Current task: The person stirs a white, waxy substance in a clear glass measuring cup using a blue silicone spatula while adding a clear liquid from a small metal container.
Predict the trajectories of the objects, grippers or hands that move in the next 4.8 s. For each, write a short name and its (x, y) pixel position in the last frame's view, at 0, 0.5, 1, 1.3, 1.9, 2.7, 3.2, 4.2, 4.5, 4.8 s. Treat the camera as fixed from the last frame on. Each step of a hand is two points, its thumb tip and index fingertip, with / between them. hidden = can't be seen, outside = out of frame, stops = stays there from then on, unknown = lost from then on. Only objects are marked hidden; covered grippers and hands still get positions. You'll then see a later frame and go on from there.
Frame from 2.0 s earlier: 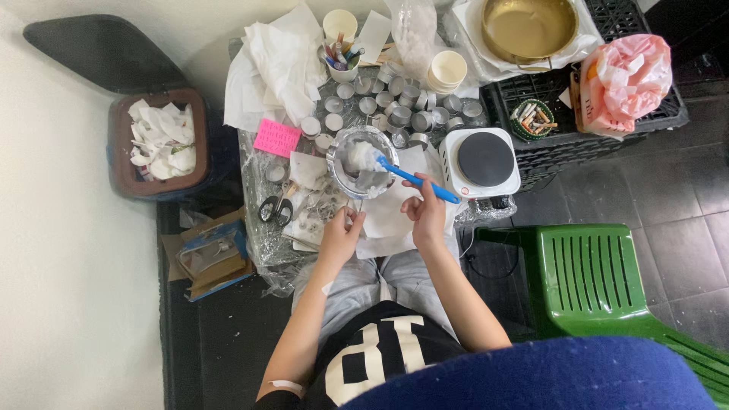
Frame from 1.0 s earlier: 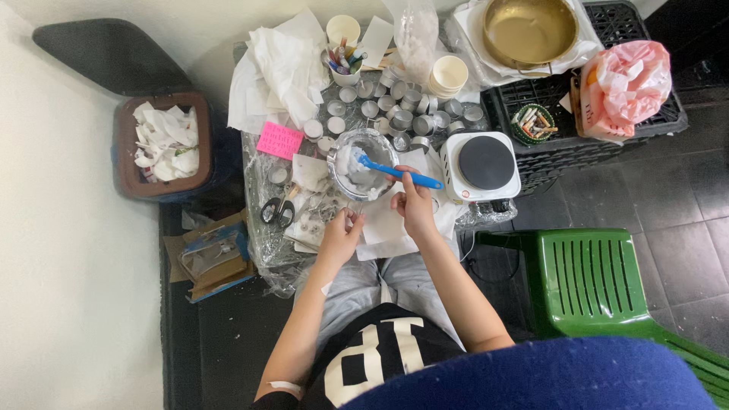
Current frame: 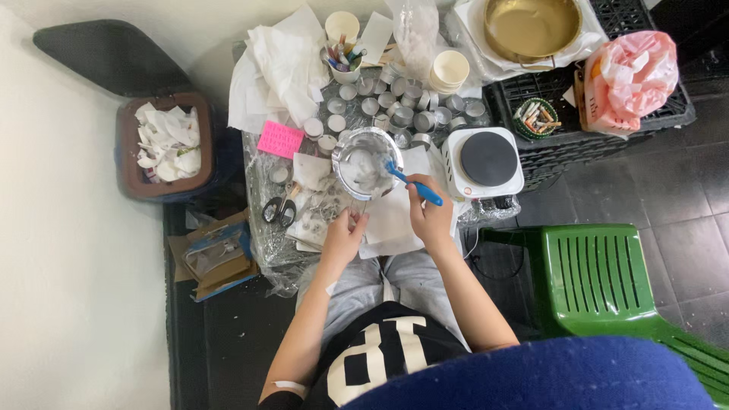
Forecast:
blue silicone spatula: (408, 181) (396, 183) (409, 191) (395, 180) (400, 174) (401, 189) (393, 172) (401, 186) (429, 183) (400, 189)
right hand: (411, 186)/(411, 180) (413, 188)/(405, 183) (420, 207)/(418, 197) (397, 192)/(396, 183) (412, 178)/(403, 173) (407, 198)/(405, 191) (401, 175)/(393, 171) (417, 190)/(410, 184) (446, 199)/(442, 188) (404, 201)/(402, 193)

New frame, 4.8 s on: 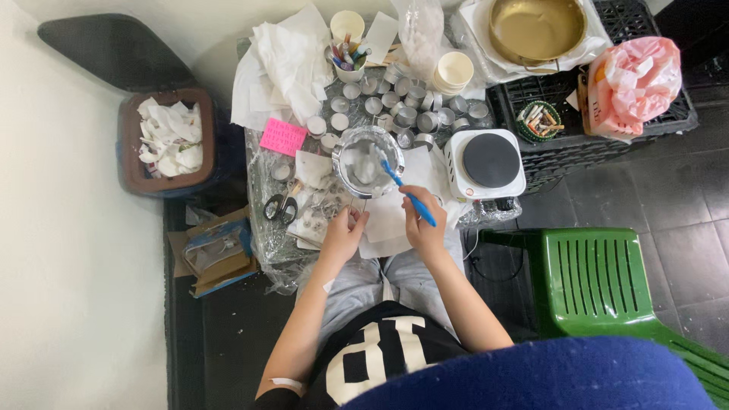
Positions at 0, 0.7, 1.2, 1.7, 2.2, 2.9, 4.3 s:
blue silicone spatula: (403, 187) (422, 179) (404, 184) (386, 196) (388, 172) (390, 176) (400, 175)
right hand: (407, 198)/(405, 191) (441, 183)/(430, 176) (406, 191)/(404, 185) (389, 202)/(384, 195) (388, 180)/(383, 171) (392, 188)/(387, 181) (399, 172)/(396, 181)

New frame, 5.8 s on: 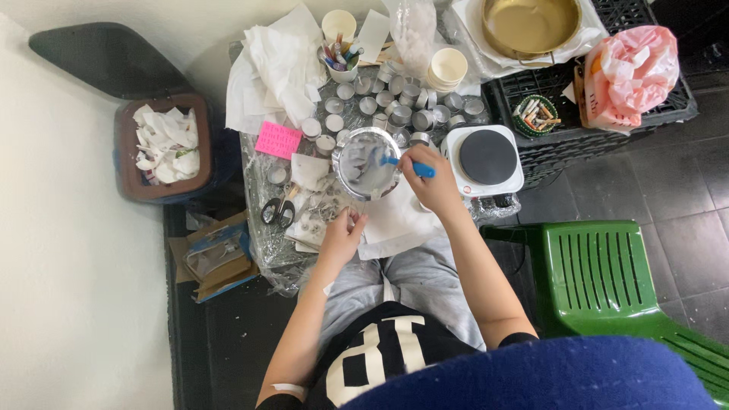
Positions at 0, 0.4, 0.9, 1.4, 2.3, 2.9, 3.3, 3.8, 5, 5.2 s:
blue silicone spatula: (404, 164) (390, 176) (394, 168) (411, 174) (403, 176) (390, 180) (402, 176) (393, 180) (403, 166) (400, 170)
right hand: (403, 158)/(403, 163) (390, 176)/(390, 176) (390, 177)/(393, 172) (425, 156)/(410, 171) (404, 177)/(403, 181) (389, 179)/(386, 181) (400, 170)/(396, 177) (392, 178)/(386, 182) (401, 154)/(401, 160) (395, 164)/(393, 169)

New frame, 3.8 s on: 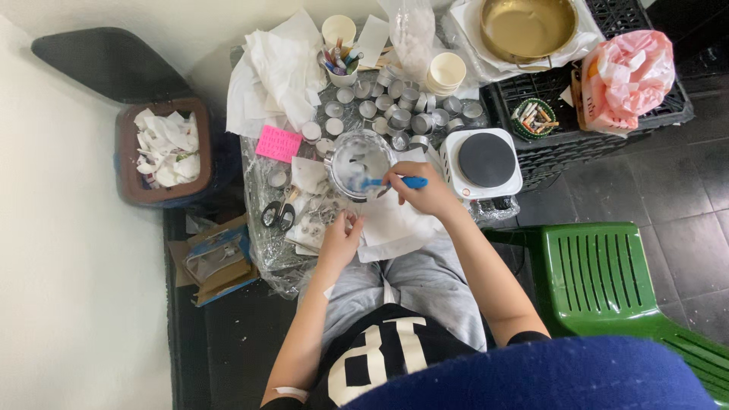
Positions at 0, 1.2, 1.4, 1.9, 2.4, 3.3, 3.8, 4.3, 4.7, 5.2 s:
blue silicone spatula: (392, 182) (402, 168) (399, 172) (393, 179) (390, 179) (398, 186) (416, 176) (406, 198) (401, 177) (393, 177)
right hand: (391, 180)/(385, 184) (400, 156)/(400, 162) (394, 166)/(392, 171) (391, 173)/(390, 180) (388, 176)/(388, 177) (411, 178)/(404, 182) (431, 176)/(424, 172) (410, 209)/(410, 204) (402, 184)/(399, 175) (395, 186)/(390, 177)

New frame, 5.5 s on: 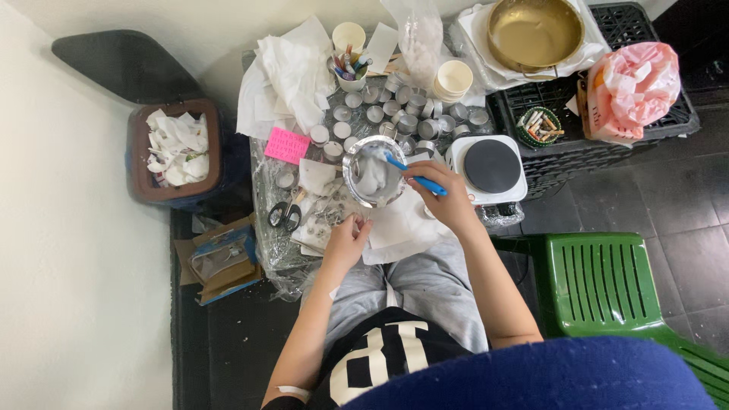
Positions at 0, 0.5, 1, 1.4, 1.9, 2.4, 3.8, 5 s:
blue silicone spatula: (411, 173) (420, 173) (401, 188) (430, 180) (405, 194) (407, 184) (444, 185) (408, 188)
right hand: (409, 184)/(406, 173) (422, 170)/(419, 170) (420, 188)/(410, 185) (457, 186)/(445, 180) (409, 204)/(408, 199) (411, 187)/(405, 186) (474, 201)/(466, 192) (411, 189)/(407, 189)

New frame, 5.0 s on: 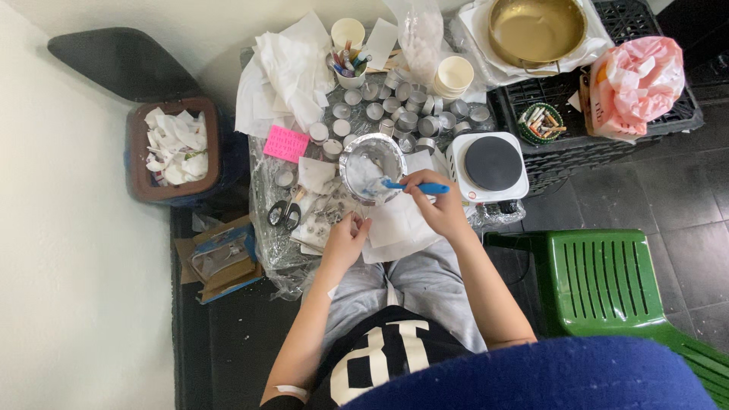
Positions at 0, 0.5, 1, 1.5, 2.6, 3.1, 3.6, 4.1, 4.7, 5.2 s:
blue silicone spatula: (409, 187) (395, 198) (403, 181) (414, 165) (426, 181) (408, 184) (404, 195) (404, 192) (423, 194) (406, 167)
right hand: (413, 188)/(409, 188) (403, 209)/(397, 207) (403, 179)/(400, 181) (419, 161)/(412, 161) (457, 180)/(444, 183) (415, 188)/(413, 187) (422, 191)/(413, 194) (427, 191)/(417, 194) (442, 212)/(436, 206) (421, 163)/(423, 156)

